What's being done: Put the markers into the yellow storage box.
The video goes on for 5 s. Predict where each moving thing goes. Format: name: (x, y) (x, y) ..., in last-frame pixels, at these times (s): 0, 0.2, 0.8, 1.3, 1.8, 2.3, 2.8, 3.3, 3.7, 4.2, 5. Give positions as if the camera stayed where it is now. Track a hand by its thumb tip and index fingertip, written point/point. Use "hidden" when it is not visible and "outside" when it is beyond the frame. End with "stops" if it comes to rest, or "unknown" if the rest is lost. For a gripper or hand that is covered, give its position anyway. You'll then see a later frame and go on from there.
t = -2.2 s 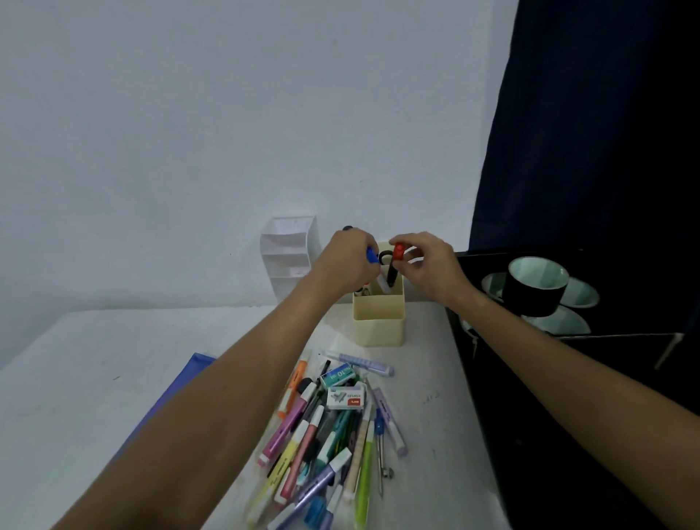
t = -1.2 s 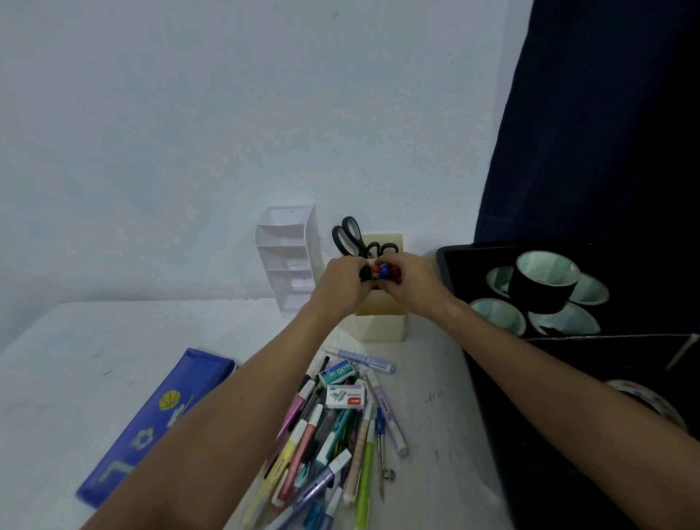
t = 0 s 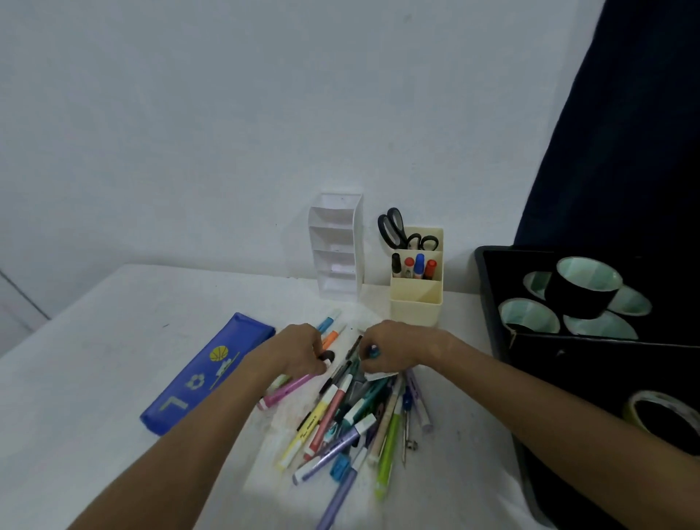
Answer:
thin black-capped marker: hidden hidden (345, 349) (360, 274) (403, 264) (394, 283) (389, 287) (392, 290) stops
thin black-capped marker: (352, 350) (352, 351) (359, 345) (390, 281) (425, 267) (408, 287) (403, 288) stops
thin black-capped marker: hidden (278, 342) (278, 342) (278, 342) (278, 342) (278, 342) (278, 342) (278, 342) (278, 342) (272, 353) (305, 295)
thin black-capped marker: hidden hidden hidden hidden hidden hidden hidden hidden hidden (361, 397) (345, 309)
white eraser with red label: (380, 375) (392, 391) stops
left hand: (326, 366)/(316, 357) (337, 361)/(327, 357) (346, 353)/(330, 361) (367, 247)/(364, 244) (409, 250)/(406, 243) (396, 282)/(396, 274) (397, 290)/(396, 284) (351, 282)/(351, 266) (274, 352)/(268, 354) (263, 371)/(267, 358) (299, 296)/(299, 285)
right hand: (359, 364)/(360, 354) (361, 342)/(355, 338) (369, 340)/(354, 337) (406, 264)/(399, 257) (431, 254)/(427, 245) (410, 281)/(399, 273) (400, 296)/(395, 284) (370, 286)/(366, 254) (339, 365)/(331, 353) (359, 402)/(351, 394) (347, 308)/(336, 304)

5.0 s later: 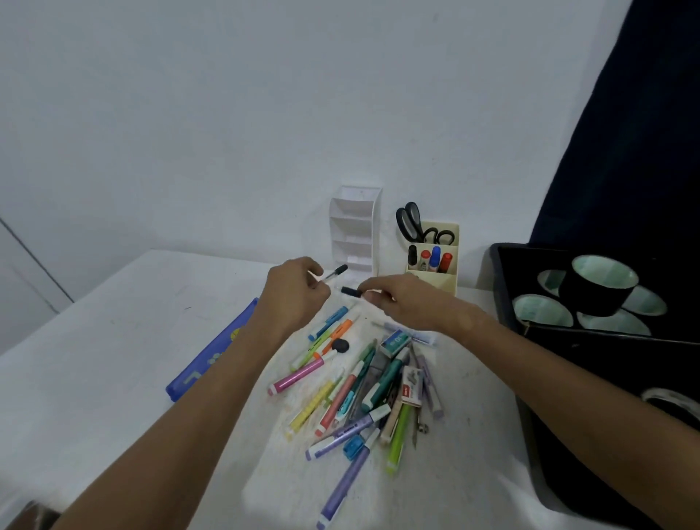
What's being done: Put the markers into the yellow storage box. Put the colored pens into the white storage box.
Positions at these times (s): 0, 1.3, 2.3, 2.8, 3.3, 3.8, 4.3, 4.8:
thin black-capped marker: (328, 276) (425, 272) (430, 284) stops
thin black-capped marker: (364, 294) (449, 282) (436, 284) stops
blue colored pen: (329, 322) (329, 322) (329, 322) (329, 322) (331, 314) (321, 264) (320, 195) (331, 206)
periwinkle colored pen: (408, 333) (408, 333) (408, 333) (408, 333) (397, 325) (375, 258) (357, 202) (346, 211)
left hand: (321, 279)/(320, 269) (437, 278)/(430, 269) (392, 290)/(399, 266) (326, 324)/(328, 318) (323, 326)/(315, 332) (315, 261)/(318, 257) (325, 200)/(328, 196) (337, 215)/(336, 214)
right hand: (366, 292)/(355, 290) (437, 287)/(441, 280) (433, 298)/(436, 268) (415, 329)/(413, 315) (417, 333)/(419, 332) (385, 252)/(386, 264) (354, 204)/(356, 207) (349, 216)/(346, 224)

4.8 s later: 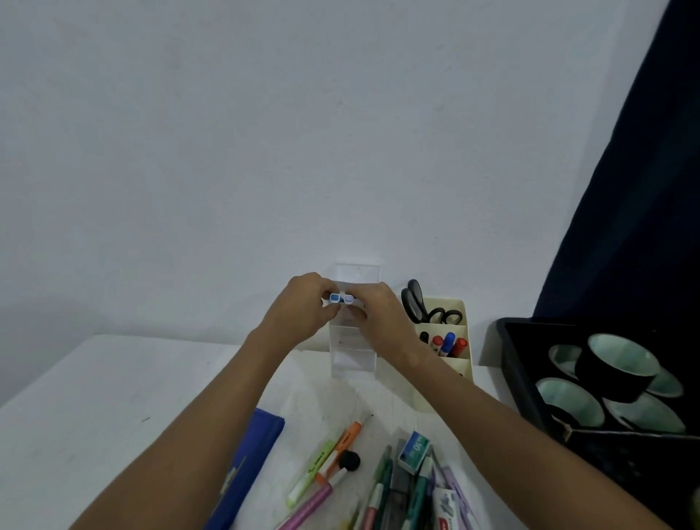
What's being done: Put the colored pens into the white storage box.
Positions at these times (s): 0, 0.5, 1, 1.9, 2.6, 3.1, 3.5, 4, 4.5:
light green colored pen: (311, 472) (311, 472) (311, 472) (311, 472) (308, 442) (301, 393) (340, 277) (351, 291) (351, 300)
orange colored pen: (340, 450) (340, 450) (340, 450) (340, 450) (334, 461) (348, 395) (376, 273) (363, 293) (361, 300)
left hand: (338, 303)/(337, 301) (342, 295)/(334, 292) (339, 298)/(333, 297) (302, 433)/(296, 424) (293, 458)/(281, 461) (300, 387)/(293, 375) (341, 276)/(340, 261) (362, 293)/(352, 288) (357, 305)/(350, 293)
right hand: (351, 302)/(348, 312) (350, 298)/(337, 293) (360, 310)/(348, 299) (349, 400)/(338, 386) (337, 452)/(327, 437) (339, 399)/(340, 387) (373, 273)/(377, 264) (358, 302)/(360, 297) (358, 304)/(355, 290)

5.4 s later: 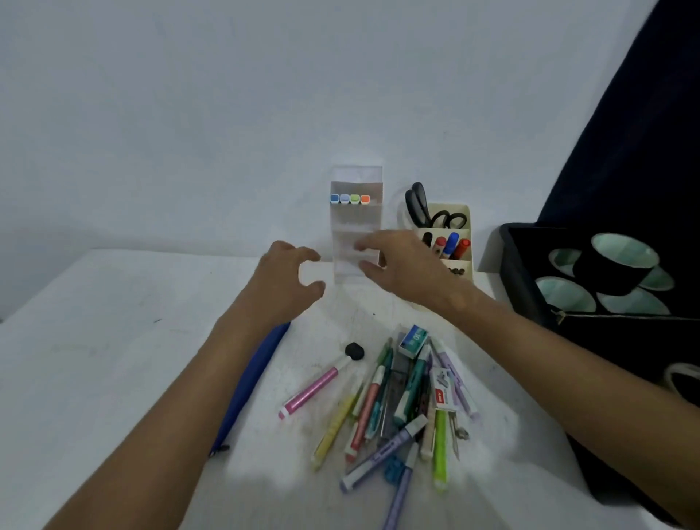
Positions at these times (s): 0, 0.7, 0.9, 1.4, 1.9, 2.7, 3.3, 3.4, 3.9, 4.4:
magenta colored pen: (312, 390) (308, 392) (312, 379) (312, 284) (329, 217) (334, 228) stops
yellow colored pen: (336, 426) (328, 435) (328, 434) (345, 286) (361, 218) (345, 228) stops
dark teal colored pen: (411, 387) (411, 387) (411, 387) (411, 387) (411, 387) (411, 387) (411, 387) (411, 387) (407, 397) (400, 402)
left hand: (323, 282)/(318, 253) (301, 398)/(291, 406) (295, 387)/(292, 397) (301, 265)/(302, 275) (328, 217)/(329, 210) (337, 223)/(336, 223) (343, 245)/(342, 218) (344, 254)/(342, 215) (367, 414)/(344, 415) (363, 433)/(345, 444)
right hand: (362, 261)/(354, 243) (329, 433)/(313, 420) (334, 437)/(310, 427) (343, 294)/(340, 282) (351, 222)/(358, 220) (350, 229)/(344, 225) (356, 250)/(345, 219) (360, 257)/(349, 215) (410, 395)/(390, 389) (406, 408)/(385, 402)

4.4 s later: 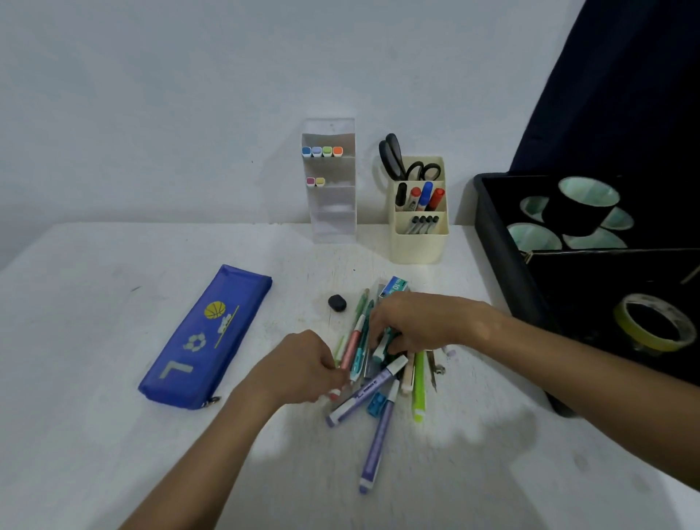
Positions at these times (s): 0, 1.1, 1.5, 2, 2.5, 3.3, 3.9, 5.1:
coral red colored pen: (348, 356) (316, 170) (329, 179) stops
dark teal colored pen: (382, 345) (349, 181) (342, 184) stops
purple colored pen: (367, 391) (367, 391) (367, 391) (367, 391) (367, 391) (367, 391) (362, 398) (304, 192)
purple colored pen: (380, 437) (380, 437) (380, 437) (380, 437) (380, 437) (380, 437) (376, 450) (349, 188)
left hand: (347, 374)/(331, 385) (320, 171)/(320, 158) (334, 172)/(339, 168) (330, 175)/(325, 175) (328, 177)/(325, 180) (346, 308)/(341, 306) (353, 409)/(344, 406) (299, 202)/(302, 193)
right hand: (387, 349)/(367, 346) (344, 184)/(346, 175) (338, 182)/(333, 169) (342, 183)/(336, 180) (345, 194)/(342, 188) (381, 289)/(370, 283) (387, 433)/(368, 415) (346, 192)/(343, 178)

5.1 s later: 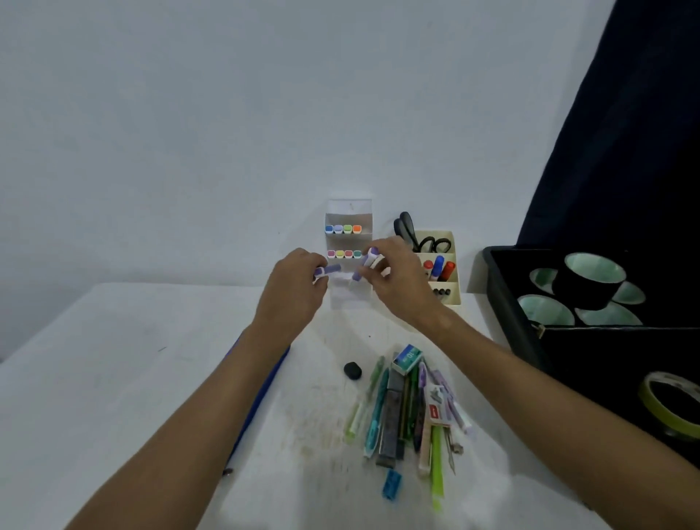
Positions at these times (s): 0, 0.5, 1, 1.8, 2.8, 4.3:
purple colored pen: (366, 263) (355, 276) (340, 278) (341, 276) (341, 276) hidden
lime green colored pen: (436, 467) (436, 467) (436, 467) (436, 467) (436, 467) (346, 274)
lilac colored pen: (454, 402) (454, 402) (454, 402) (454, 402) (448, 391) (379, 273)
left hand: (321, 275)/(324, 266) (333, 271)/(331, 266) (336, 271)/(332, 270) (343, 292)/(339, 264) (418, 375)/(411, 363) (343, 273)/(338, 268)
right hand: (363, 266)/(361, 253) (349, 277)/(343, 264) (338, 278)/(335, 272) (346, 296)/(336, 265) (455, 418)/(478, 415) (378, 275)/(383, 275)

